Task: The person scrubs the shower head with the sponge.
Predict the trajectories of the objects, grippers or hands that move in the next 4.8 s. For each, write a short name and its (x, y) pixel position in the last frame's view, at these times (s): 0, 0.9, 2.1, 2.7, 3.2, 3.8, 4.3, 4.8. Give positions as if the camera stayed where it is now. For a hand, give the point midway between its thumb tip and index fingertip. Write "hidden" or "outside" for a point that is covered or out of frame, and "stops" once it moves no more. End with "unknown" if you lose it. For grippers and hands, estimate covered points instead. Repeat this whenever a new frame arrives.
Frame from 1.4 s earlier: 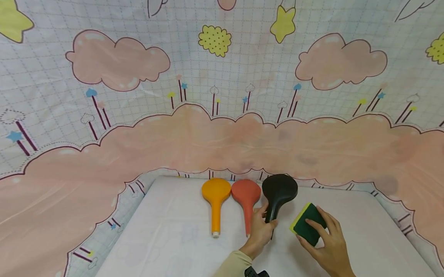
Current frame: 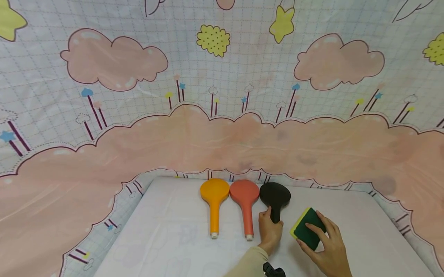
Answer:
black shower head: (275, 201) (278, 233) stops
coral pink shower head: (245, 199) (245, 199) (245, 199) (245, 199) (243, 199) (243, 198) (245, 193) (250, 191)
green and yellow sponge: (308, 228) (308, 221) (283, 218) (283, 218) (282, 218) (284, 215) (284, 210) (279, 202)
left hand: (272, 214) (262, 213) (242, 219) (240, 223) (233, 217) (233, 217) (233, 213) (234, 213)
right hand: (297, 234) (296, 227) (273, 224) (272, 225) (271, 225) (274, 222) (274, 215) (269, 206)

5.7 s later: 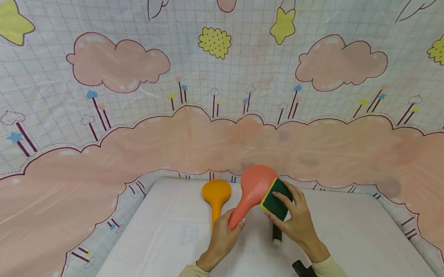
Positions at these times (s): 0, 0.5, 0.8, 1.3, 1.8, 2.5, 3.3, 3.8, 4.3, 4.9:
coral pink shower head: (253, 192) (255, 193) (253, 194) (254, 197) (255, 196) (256, 195) (256, 203) (256, 202) (259, 197) (259, 197)
green and yellow sponge: (277, 199) (275, 205) (275, 205) (284, 201) (285, 198) (280, 203) (289, 200) (287, 200) (282, 204) (287, 199)
left hand: (238, 215) (238, 216) (236, 218) (235, 222) (237, 220) (239, 219) (233, 226) (234, 225) (239, 221) (240, 221)
right hand: (265, 204) (264, 210) (264, 210) (275, 206) (275, 203) (271, 208) (282, 206) (279, 205) (273, 209) (279, 204)

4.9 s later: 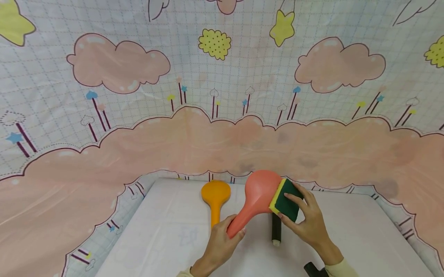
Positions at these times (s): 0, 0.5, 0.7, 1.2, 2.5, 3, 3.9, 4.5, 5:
green and yellow sponge: (287, 200) (290, 196) (287, 199) (282, 200) (270, 206) (285, 198) (276, 201) (284, 199) (289, 195)
left hand: (239, 223) (240, 223) (241, 222) (244, 219) (247, 217) (245, 218) (248, 216) (245, 219) (242, 221)
right hand: (278, 206) (281, 201) (278, 204) (272, 205) (261, 211) (276, 203) (266, 206) (275, 204) (280, 199)

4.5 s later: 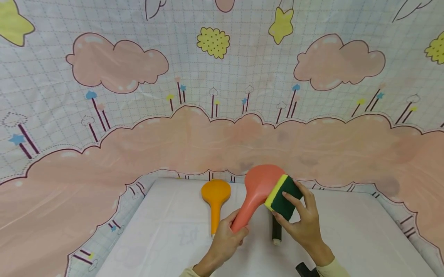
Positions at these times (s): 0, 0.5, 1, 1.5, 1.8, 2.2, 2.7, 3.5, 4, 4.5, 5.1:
green and yellow sponge: (284, 197) (289, 193) (280, 196) (269, 203) (271, 202) (281, 195) (278, 197) (268, 207) (275, 200) (275, 200) (265, 208)
right hand: (274, 203) (280, 197) (269, 201) (258, 209) (262, 208) (270, 199) (267, 201) (258, 212) (265, 205) (264, 205) (255, 215)

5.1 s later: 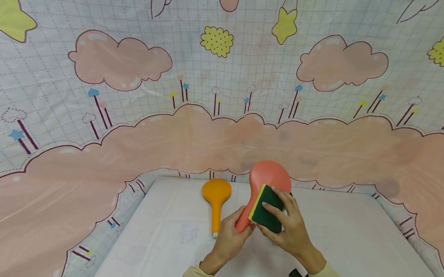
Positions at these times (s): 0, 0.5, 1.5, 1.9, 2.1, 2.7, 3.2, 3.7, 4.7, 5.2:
coral pink shower head: (262, 184) (263, 184) (260, 190) (259, 192) (258, 193) (259, 206) (259, 207) (263, 208) stops
green and yellow sponge: (266, 208) (267, 208) (270, 204) (269, 207) (268, 204) (274, 197) (274, 196) (281, 192) (278, 191) (286, 192)
left hand: (250, 215) (247, 217) (245, 222) (244, 224) (243, 226) (242, 228) (244, 227) (241, 230) stops
right hand: (256, 214) (257, 215) (260, 211) (258, 214) (259, 211) (265, 203) (265, 202) (273, 196) (270, 197) (279, 194)

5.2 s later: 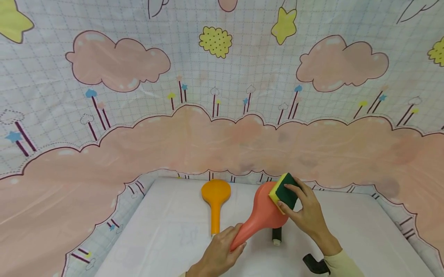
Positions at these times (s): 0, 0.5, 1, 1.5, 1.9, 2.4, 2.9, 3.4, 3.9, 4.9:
coral pink shower head: (265, 212) (264, 208) (264, 205) (264, 205) (262, 202) (260, 197) (259, 190) (261, 190) (260, 188) (259, 184)
green and yellow sponge: (285, 193) (281, 193) (283, 192) (292, 191) (295, 193) (290, 196) (286, 198) (285, 196) (280, 200) (270, 210)
left hand: (241, 235) (242, 229) (242, 227) (239, 228) (239, 225) (239, 222) (239, 214) (245, 213) (247, 215) (245, 210)
right hand: (278, 195) (274, 197) (276, 196) (286, 194) (289, 195) (282, 202) (277, 204) (275, 202) (271, 206) (260, 217)

